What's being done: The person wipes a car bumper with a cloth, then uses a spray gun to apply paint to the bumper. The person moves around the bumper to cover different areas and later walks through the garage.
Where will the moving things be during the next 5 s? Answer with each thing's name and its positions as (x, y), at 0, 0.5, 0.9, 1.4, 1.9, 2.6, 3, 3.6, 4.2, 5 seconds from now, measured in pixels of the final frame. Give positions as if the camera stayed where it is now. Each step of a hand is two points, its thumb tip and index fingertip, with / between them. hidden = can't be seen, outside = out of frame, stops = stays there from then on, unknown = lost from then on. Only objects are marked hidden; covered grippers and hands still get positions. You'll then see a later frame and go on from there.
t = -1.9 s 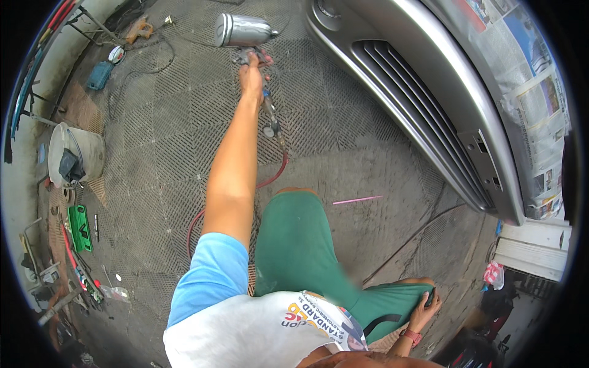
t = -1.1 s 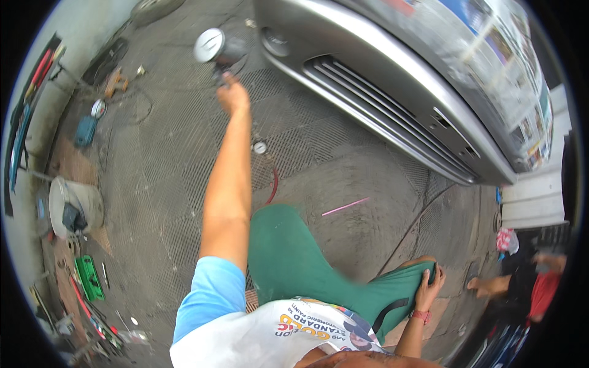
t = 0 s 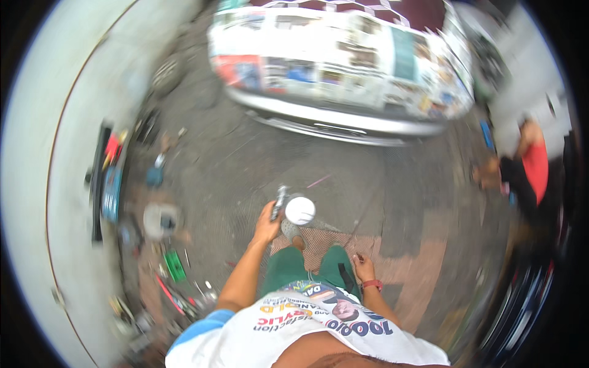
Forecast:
metal paint spray gun: (285, 207) (219, 252) (169, 275) (93, 239) (60, 144) (93, 70) (101, 58) (108, 69) (121, 87) (125, 123)
round metal paint cup lid: (300, 211) (226, 239) (164, 260) (80, 235) (48, 137) (86, 64) (97, 50) (109, 62) (112, 74) (134, 84)
red air hose: (241, 261) (244, 296) (248, 329) (154, 280) (126, 187) (128, 100) (125, 85) hidden hidden (132, 100)
left hand: (280, 212)/(273, 202) (225, 258)/(219, 254) (175, 280)/(174, 280) (94, 240)/(103, 238) (59, 145)/(67, 147) (94, 71)/(100, 73) (101, 58)/(105, 62) (109, 68)/(109, 75) (122, 86)/(120, 93) (125, 118)/(126, 126)
right hand: (353, 254)/(357, 251) (352, 218)/(354, 209) (286, 231)/(287, 222) (165, 226)/(167, 218) (110, 177)/(111, 188) (124, 89)/(125, 94) (124, 73)/(124, 76) (112, 54)/(111, 50) (115, 73)/(108, 75) (132, 85)/(135, 85)

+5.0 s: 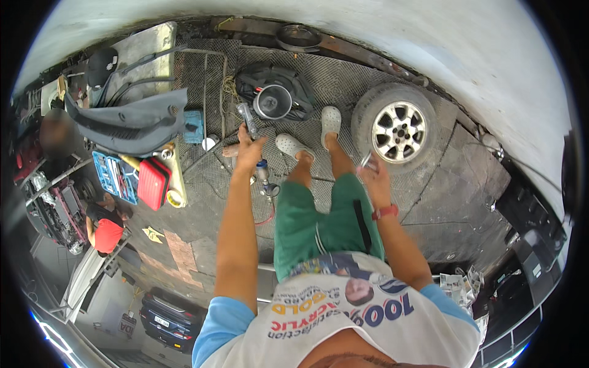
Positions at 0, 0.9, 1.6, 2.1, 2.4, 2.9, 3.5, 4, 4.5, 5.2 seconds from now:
metal paint spray gun: (258, 112) (241, 46) (239, 76) (298, 142) (295, 185) (229, 290) (210, 336) (171, 319) (158, 315) (195, 294)
round metal paint cup lid: (365, 164) (346, 157) (351, 136) (311, 151) (299, 212) (216, 288) (205, 345) (171, 329) (160, 325) (190, 290)
red air hose: (267, 219) (256, 140) (265, 151) (256, 241) (276, 270) (257, 284) (238, 298) (190, 292) (175, 261) (165, 230)
left hand: (262, 132)/(247, 121) (249, 57)/(230, 53) (242, 83)/(244, 93) (297, 167)/(278, 146) (300, 204)/(278, 188) (240, 296)/(235, 286) (209, 335)/(208, 328) (171, 318)/(169, 310) (158, 315)/(157, 308) (192, 292)/(193, 290)
right hand: (358, 168)/(371, 153) (335, 167)/(352, 148) (340, 149)/(356, 129) (326, 166)/(300, 140) (321, 218)/(284, 212) (267, 298)/(247, 283) (240, 305)/(236, 296) (190, 297)/(192, 292) (170, 261)/(167, 256) (164, 234)/(162, 223)

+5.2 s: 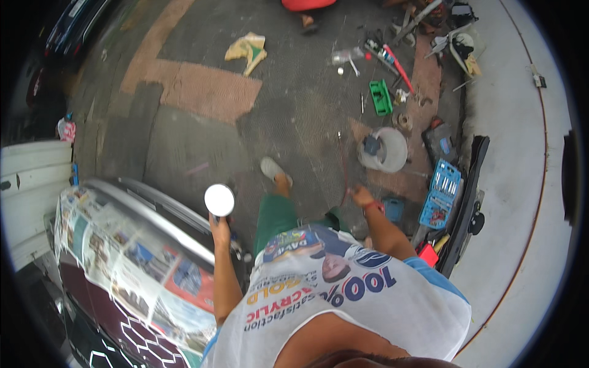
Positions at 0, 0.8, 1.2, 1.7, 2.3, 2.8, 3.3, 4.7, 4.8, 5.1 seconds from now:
metal paint spray gun: (217, 213) (164, 151) (147, 129) (104, 75) (107, 35) (106, 10) outside outside outside outside
round metal paint cup lid: (219, 200) (166, 141) (144, 125) (106, 71) (108, 33) (108, 8) outside outside outside outside
left hand: (222, 210)/(220, 206) (168, 147)/(169, 154) (153, 116)/(157, 122) (104, 73)/(104, 81) (108, 32)/(109, 36) (107, 9)/(108, 11) outside outside outside outside
right hand: (345, 188)/(352, 183) (286, 82)/(296, 82) outside (179, 7)/(188, 6) outside outside outside outside outside unknown

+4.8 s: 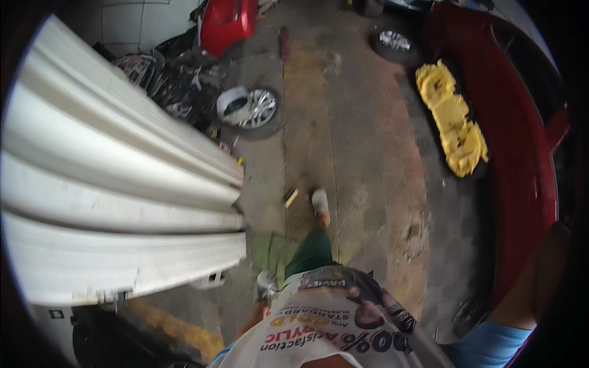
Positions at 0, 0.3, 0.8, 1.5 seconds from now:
metal paint spray gun: (265, 287) (257, 214) (287, 95) (309, 39)
round metal paint cup lid: (266, 279) (260, 203) (292, 91) (311, 37)
left hand: (270, 297)/(266, 298) (263, 222)/(256, 226) (288, 97)/(282, 102) (313, 38)/(310, 44)
right hand: (372, 276)/(371, 270) (364, 178)/(363, 183) (379, 59)/(380, 68) outside

